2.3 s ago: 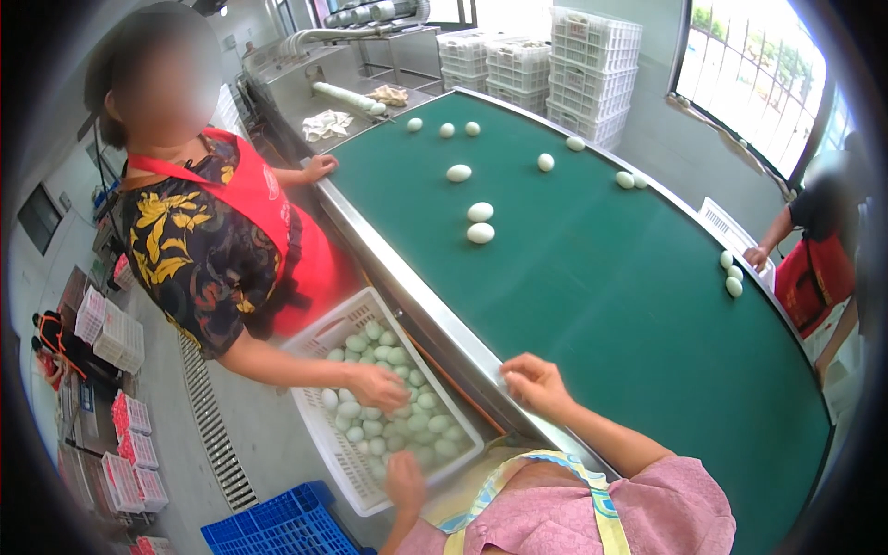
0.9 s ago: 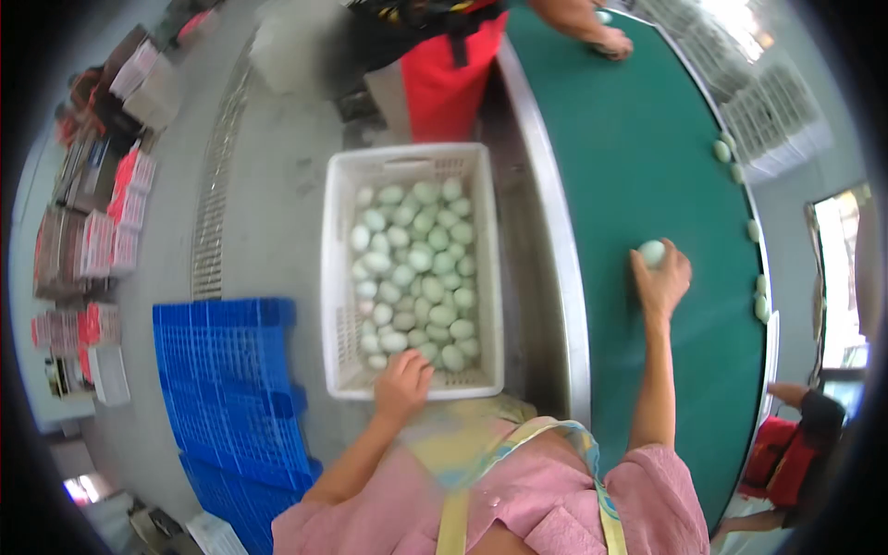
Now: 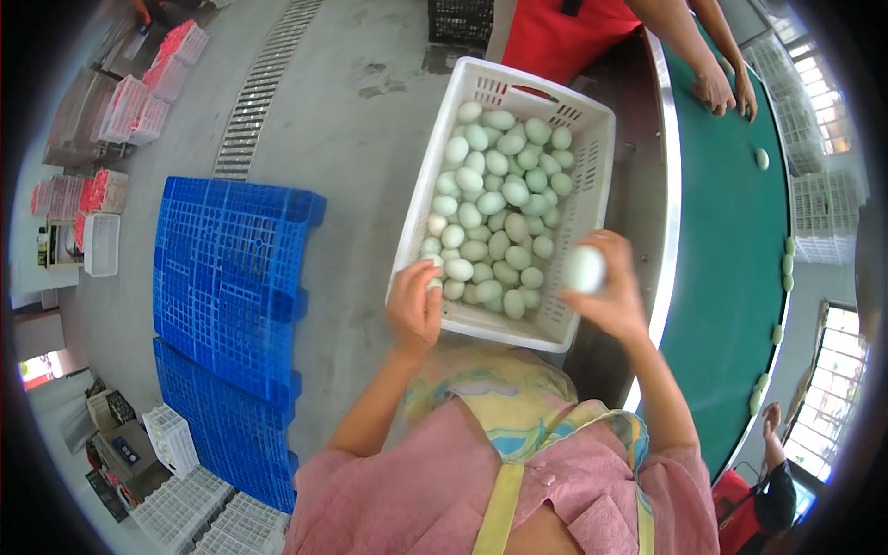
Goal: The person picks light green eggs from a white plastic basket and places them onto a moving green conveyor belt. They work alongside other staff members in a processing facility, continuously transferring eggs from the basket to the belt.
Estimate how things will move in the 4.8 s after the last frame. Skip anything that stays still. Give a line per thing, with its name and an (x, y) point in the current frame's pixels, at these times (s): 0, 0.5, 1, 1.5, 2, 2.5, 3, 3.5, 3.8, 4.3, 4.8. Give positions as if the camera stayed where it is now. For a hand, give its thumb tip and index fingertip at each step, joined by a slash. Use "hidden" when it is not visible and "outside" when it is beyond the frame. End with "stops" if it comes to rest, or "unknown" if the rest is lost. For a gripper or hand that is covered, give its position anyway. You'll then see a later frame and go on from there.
handful of pale green eggs: (586, 269) (438, 234) (449, 213) hidden hidden hidden hidden hidden hidden hidden hidden
left hand: (440, 287)/(441, 272) (423, 279)/(423, 264) (424, 272)/(428, 259) (424, 246)/(427, 239) (408, 226)/(409, 225) (403, 207)/(403, 206) (414, 202)/(410, 197) (426, 197)/(420, 192) (438, 199)/(430, 194) (468, 205)/(456, 198) (475, 204)/(464, 196)
right hand: (569, 293)/(586, 243) (434, 260)/(432, 224) (444, 245)/(445, 209) (491, 204)/(500, 178) (482, 208)/(484, 193) (588, 221)/(612, 200) (592, 233)/(629, 219) unknown

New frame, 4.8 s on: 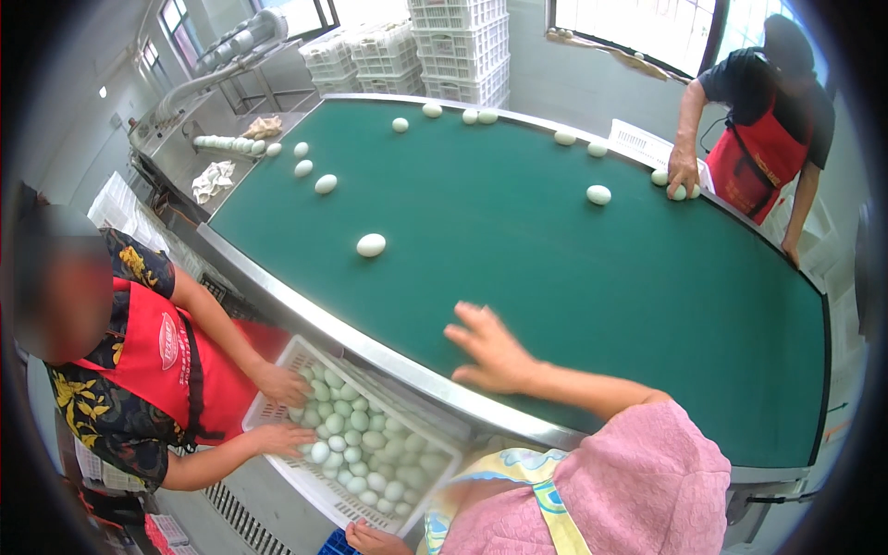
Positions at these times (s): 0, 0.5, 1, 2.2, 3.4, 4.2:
handful of pale green eggs: (598, 194) (598, 194) (669, 168) outside hidden hidden
handful of pale green eggs: (315, 176) (315, 176) (315, 176) (315, 176) (315, 176) (615, 360)
left hand: (360, 525)/(355, 523) (373, 539)/(366, 538) outside outside stops
right hand: (462, 370)/(456, 325) (612, 208)/(640, 188) (638, 176)/(658, 164) (555, 498)/(521, 476) (642, 417)/(655, 381) (609, 421)/(610, 396)

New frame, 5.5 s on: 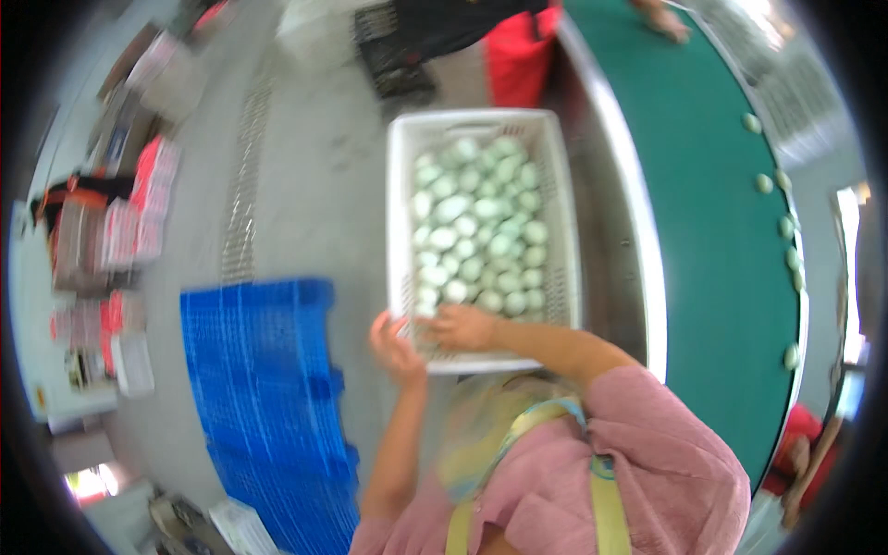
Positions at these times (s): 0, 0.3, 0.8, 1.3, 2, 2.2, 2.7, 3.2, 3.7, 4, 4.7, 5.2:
handful of pale green eggs: (433, 330) (426, 317) (429, 310) hidden hidden hidden hidden hidden hidden hidden hidden hidden
handful of pale green eggs: (764, 183) (764, 183) (764, 183) (764, 183) (786, 260) (780, 256) (745, 220) (457, 223) (433, 220) (468, 244) hidden hidden
handful of pale green eggs: hidden hidden (660, 50) (660, 50) (660, 50) (660, 50) (660, 50) (660, 50) (660, 50) (660, 50) (660, 50) (689, 129)
left hand: (396, 337)/(400, 322) (390, 328)/(393, 319) (386, 320)/(385, 312) (378, 315)/(369, 307) (356, 286)/(348, 282) (369, 279)/(358, 277) (376, 273)/(371, 269) (391, 258)/(390, 248) (396, 262)/(394, 253) (388, 260)/(392, 253) (380, 258)/(384, 259) (380, 254)/(379, 259)
right hand: (446, 347)/(424, 335) (435, 338)/(424, 330) (431, 333)/(416, 317) (722, 251)/(740, 243) (769, 261)/(785, 257) (758, 275)/(773, 261) (731, 232)/(741, 225) (475, 260)/(466, 232) (454, 260)/(441, 224) (471, 250)/(471, 249) (653, 126)/(672, 117) (683, 124)/(701, 136)

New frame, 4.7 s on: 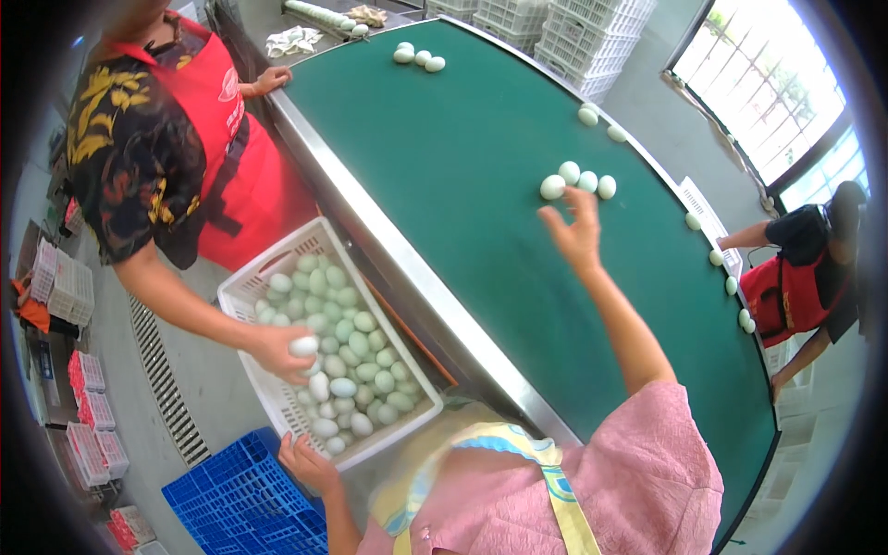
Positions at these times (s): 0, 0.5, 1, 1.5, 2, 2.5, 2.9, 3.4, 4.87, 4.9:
handful of pale green eggs: (587, 180) (580, 188) (612, 194) (360, 389) (338, 426) (343, 419) (345, 384) hidden hidden hidden
handful of pale green eggs: hidden hidden hidden (431, 140) (431, 140) (431, 140) (431, 140) (431, 140) (525, 224) (510, 235)
right hand: (540, 216)/(560, 196) (572, 181)/(594, 182) (602, 188)/(610, 189) (376, 401)/(367, 371) (360, 440)/(343, 421) (364, 429)/(346, 417) (368, 398)/(356, 392) (385, 402)/(370, 392) (525, 229)/(533, 207) (514, 242)/(519, 215)

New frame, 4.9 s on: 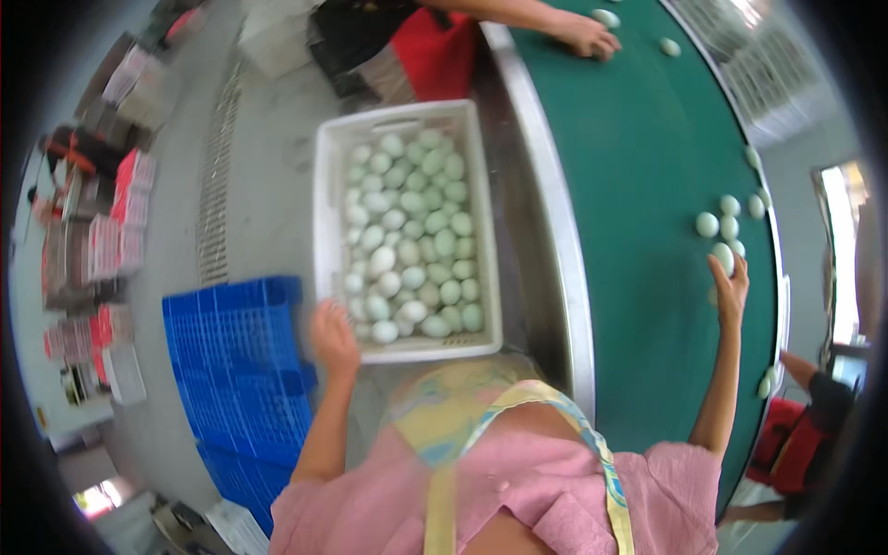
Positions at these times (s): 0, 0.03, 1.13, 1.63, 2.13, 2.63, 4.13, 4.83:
handful of pale green eggs: (723, 259) (720, 260) (452, 267) hidden hidden hidden hidden hidden
handful of pale green eggs: (730, 225) (730, 225) (730, 225) (731, 287) (719, 294) (730, 301) (411, 299) (374, 278)
left hand: (341, 318)/(341, 309) (342, 317)/(342, 308) (330, 324)/(336, 316) (323, 317)/(326, 316) (321, 320)/(324, 319) (318, 321)/(321, 320) (337, 320)/(329, 306) (321, 305)/(325, 291)
right hand: (709, 264)/(718, 250) (705, 268)/(712, 248) (451, 298)/(469, 240) (729, 278)/(742, 289) (706, 295)/(719, 291) (714, 304)/(727, 294) (430, 321)/(409, 295) (384, 316)/(377, 290)

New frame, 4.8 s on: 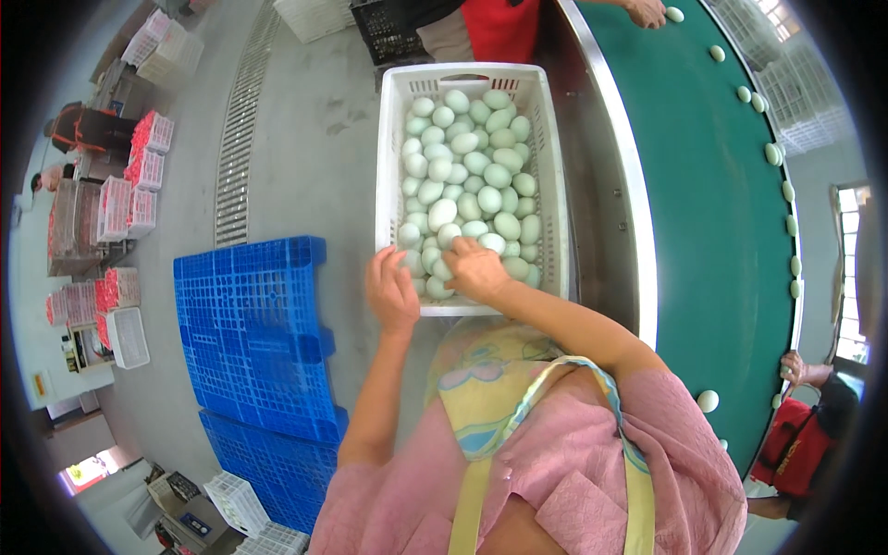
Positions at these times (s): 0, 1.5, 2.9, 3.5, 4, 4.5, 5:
pair of pale green eggs: (709, 404) (687, 461) (407, 181) hidden hidden hidden hidden
cream and pale green egg pair: hidden hidden outside outside outside outside (609, 24)
left hand: (398, 269)/(403, 255) (449, 247)/(430, 199) (477, 260)/(444, 229) (482, 237)/(451, 199) (443, 241)/(430, 219) (430, 264)/(428, 251) (444, 258)/(437, 245)
right hand: (451, 287)/(449, 261) (693, 449)/(693, 456) (410, 212)/(402, 192) (467, 212)/(461, 179) (656, 147)/(676, 134) (633, 94)/(655, 83) (595, 55)/(612, 42)

